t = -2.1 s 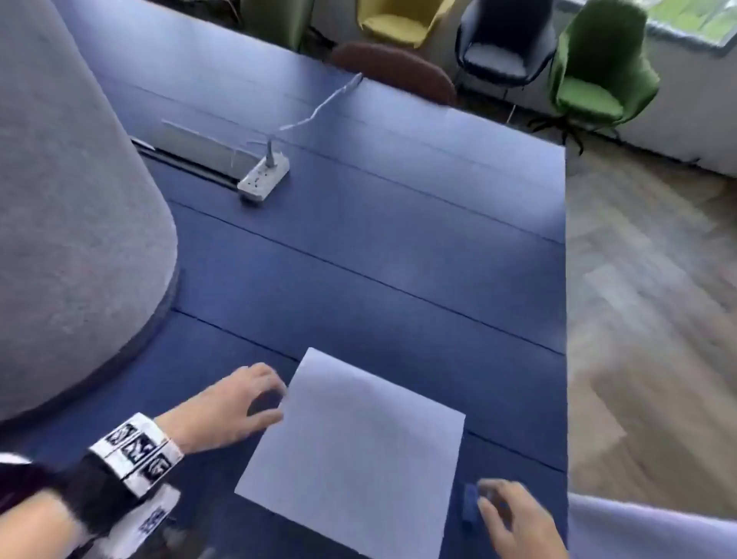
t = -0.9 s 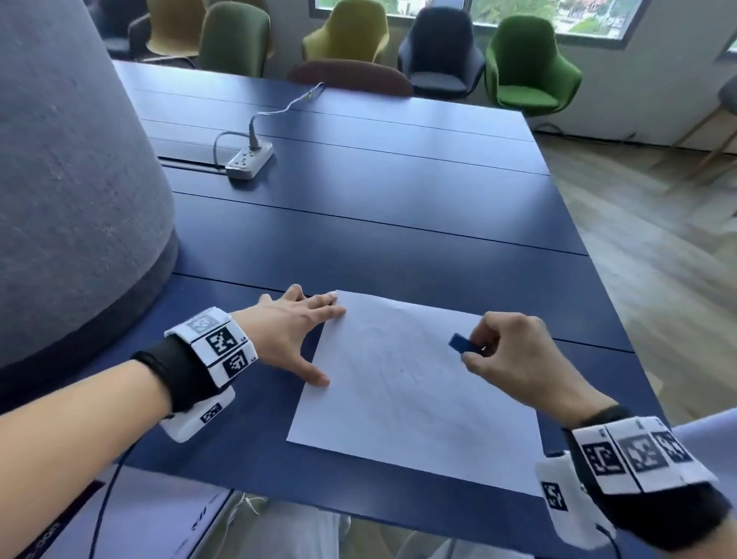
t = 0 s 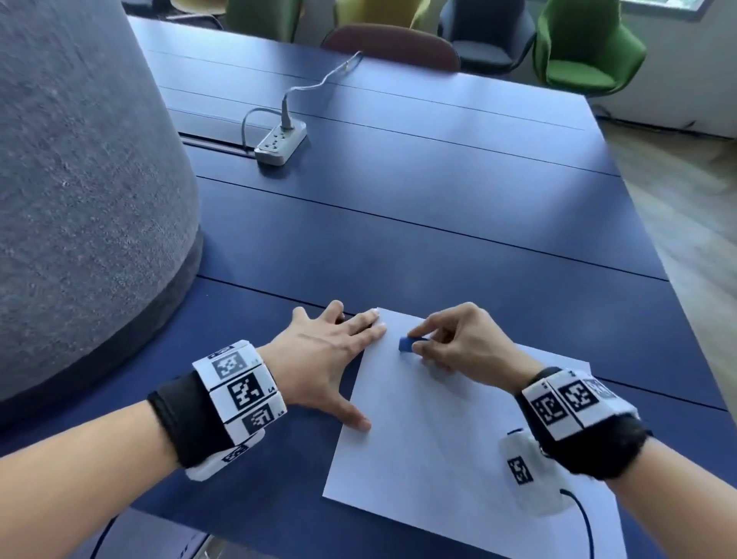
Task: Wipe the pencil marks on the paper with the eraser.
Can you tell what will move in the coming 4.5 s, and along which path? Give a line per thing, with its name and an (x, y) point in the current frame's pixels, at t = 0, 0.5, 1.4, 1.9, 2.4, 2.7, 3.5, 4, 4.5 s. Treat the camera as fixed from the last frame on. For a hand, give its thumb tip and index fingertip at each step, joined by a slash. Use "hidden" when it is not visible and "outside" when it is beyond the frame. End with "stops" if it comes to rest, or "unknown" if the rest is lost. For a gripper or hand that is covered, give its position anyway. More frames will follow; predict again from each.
blue eraser: (409, 345) (415, 328) (400, 333) (380, 391) (375, 389) (374, 396) (377, 419) (402, 338) (395, 355)
left hand: (371, 428)/(386, 323) (369, 429)/(390, 325) (369, 429)/(385, 320) (362, 439)/(387, 323) (353, 450)/(387, 324) stops
right hand: (415, 345)/(410, 340) (418, 332)/(419, 328) (405, 334)/(406, 329) (387, 391)/(384, 389) (385, 389)/(378, 386) (385, 396)/(376, 393) (387, 419)/(382, 417) (405, 340)/(410, 336) (397, 356)/(406, 351)

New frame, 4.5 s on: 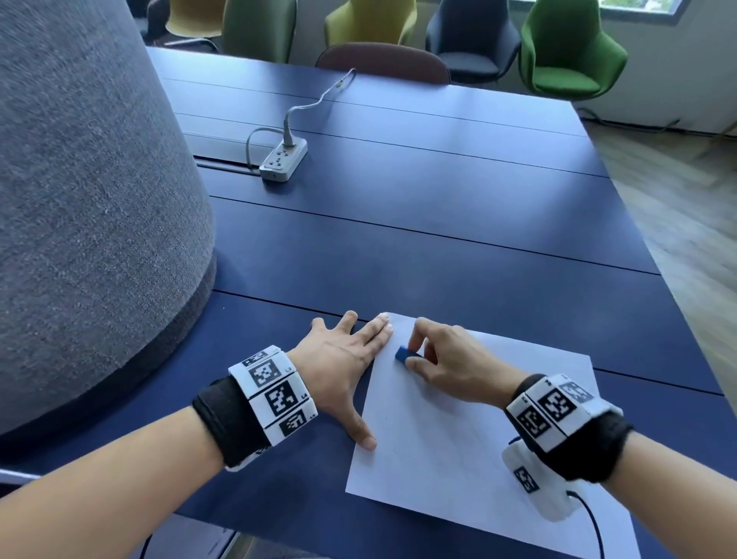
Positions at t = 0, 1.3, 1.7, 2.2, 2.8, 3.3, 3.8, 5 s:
blue eraser: (405, 356) (392, 412) (395, 405) (401, 455) (406, 345) (399, 366) (420, 332) (405, 365)
right hand: (407, 358)/(415, 352) (401, 409)/(400, 402) (402, 408)/(406, 401) (407, 447)/(402, 440) (410, 348)/(415, 343) (406, 367)/(410, 361) (422, 335)/(425, 330) (409, 366)/(410, 359)

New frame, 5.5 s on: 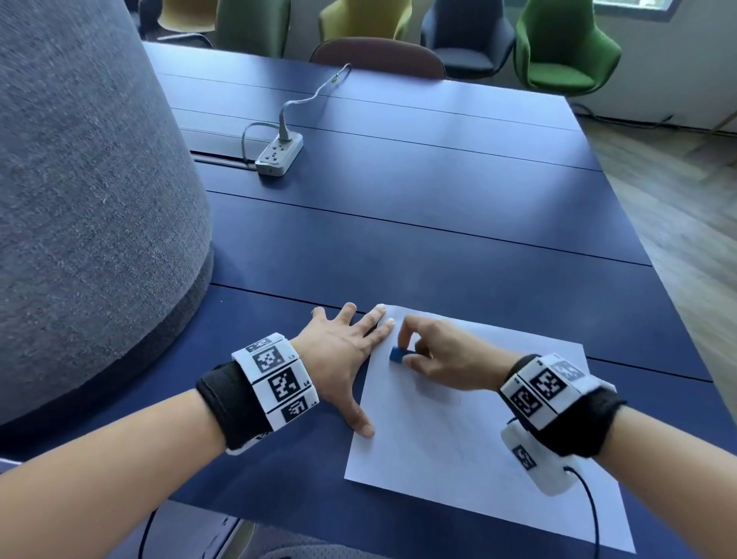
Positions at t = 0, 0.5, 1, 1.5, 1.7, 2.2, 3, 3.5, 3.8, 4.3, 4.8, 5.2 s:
blue eraser: (398, 355) (403, 355) (402, 364) (407, 331) (402, 352) (400, 369) (396, 371) (394, 434) (397, 436) (399, 417) (398, 400) (397, 373)
right hand: (405, 355)/(406, 348) (410, 356)/(409, 352) (407, 364)/(406, 360) (408, 334)/(412, 328) (408, 351)/(409, 346) (406, 369)/(405, 365) (403, 371)/(398, 363) (400, 425)/(389, 422) (405, 424)/(390, 419) (410, 416)/(403, 412) (405, 399)/(406, 392) (402, 370)/(401, 368)

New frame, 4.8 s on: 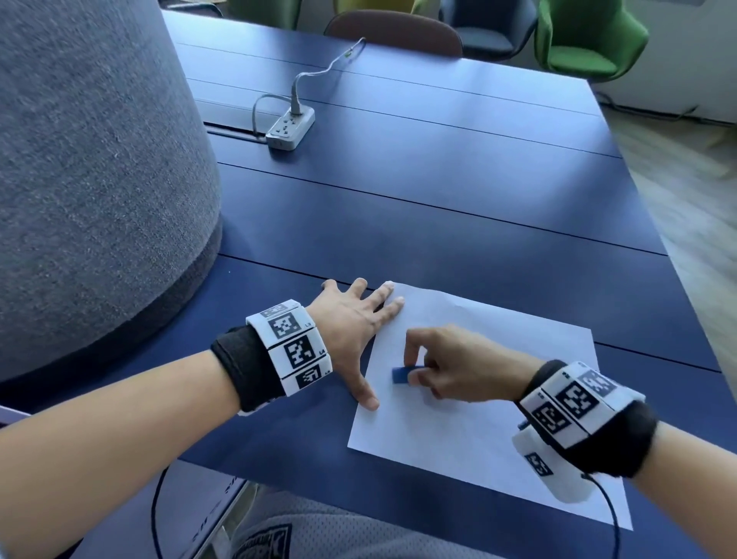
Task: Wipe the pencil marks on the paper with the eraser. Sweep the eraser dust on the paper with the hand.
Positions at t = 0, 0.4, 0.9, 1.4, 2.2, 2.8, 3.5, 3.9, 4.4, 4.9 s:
blue eraser: (403, 375) (403, 349) (417, 310) (407, 325) (405, 348) (405, 377) (410, 422) (413, 424) (406, 349) (410, 325)
right hand: (410, 374)/(411, 367) (408, 346)/(407, 344) (420, 312)/(419, 307) (411, 326)/(410, 319) (415, 350)/(406, 343) (413, 375)/(404, 369) (420, 412)/(405, 414) (421, 416)/(406, 419) (416, 348)/(407, 348) (417, 323)/(414, 317)

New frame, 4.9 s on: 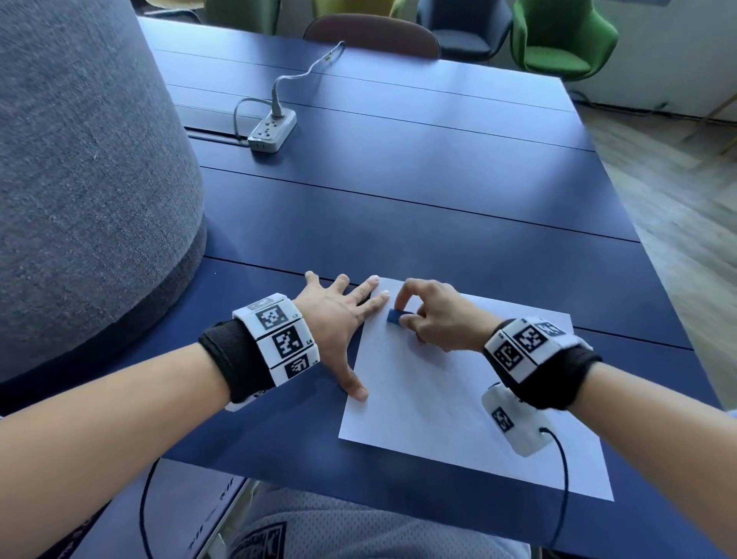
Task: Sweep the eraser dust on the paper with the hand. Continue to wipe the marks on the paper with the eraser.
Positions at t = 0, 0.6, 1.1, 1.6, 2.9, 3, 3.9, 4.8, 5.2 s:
blue eraser: (396, 317) (437, 356) (521, 426) (523, 433) (525, 439) (525, 438) (530, 440) (528, 431) (452, 326)
left hand: (364, 398)/(385, 289) (366, 405)/(386, 293) (390, 426)/(407, 306) (482, 534)/(461, 436) (445, 460)/(440, 372) (422, 437)/(401, 352) (414, 396)/(371, 321) (400, 394)/(421, 307) (394, 398)/(419, 299)
right hand: (403, 315)/(399, 310) (441, 359)/(434, 346) (527, 432)/(529, 434) (525, 444)/(531, 442) (512, 470)/(520, 443) (509, 470)/(516, 441) (518, 439)/(526, 425) (517, 437)/(522, 421) (452, 337)/(452, 327)

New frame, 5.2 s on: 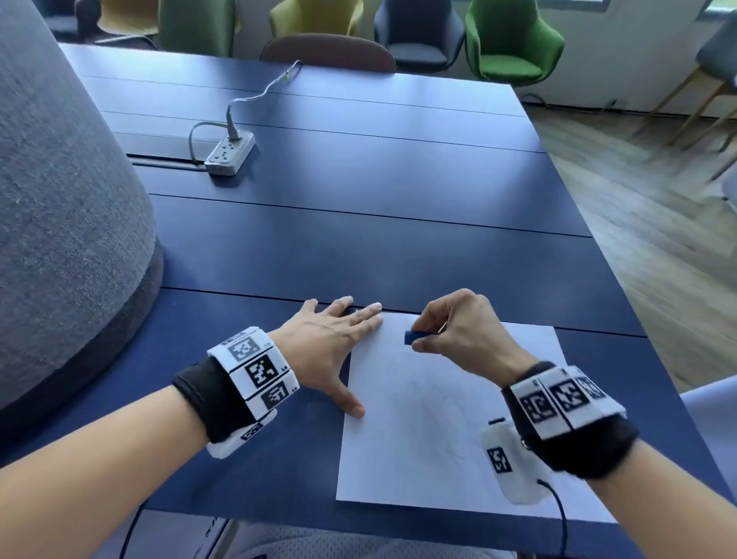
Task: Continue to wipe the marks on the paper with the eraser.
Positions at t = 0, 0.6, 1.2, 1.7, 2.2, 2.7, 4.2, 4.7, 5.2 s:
blue eraser: (415, 338) (392, 340) (394, 334) (390, 364) (392, 381) (390, 372) (393, 333) (397, 351) (397, 353)
right hand: (416, 348)/(414, 339) (397, 348)/(393, 343) (399, 339)/(393, 334) (397, 366)/(389, 361) (399, 383)/(391, 380) (395, 377)/(390, 373) (395, 336)/(395, 333) (403, 352)/(402, 349) (400, 355)/(399, 354)

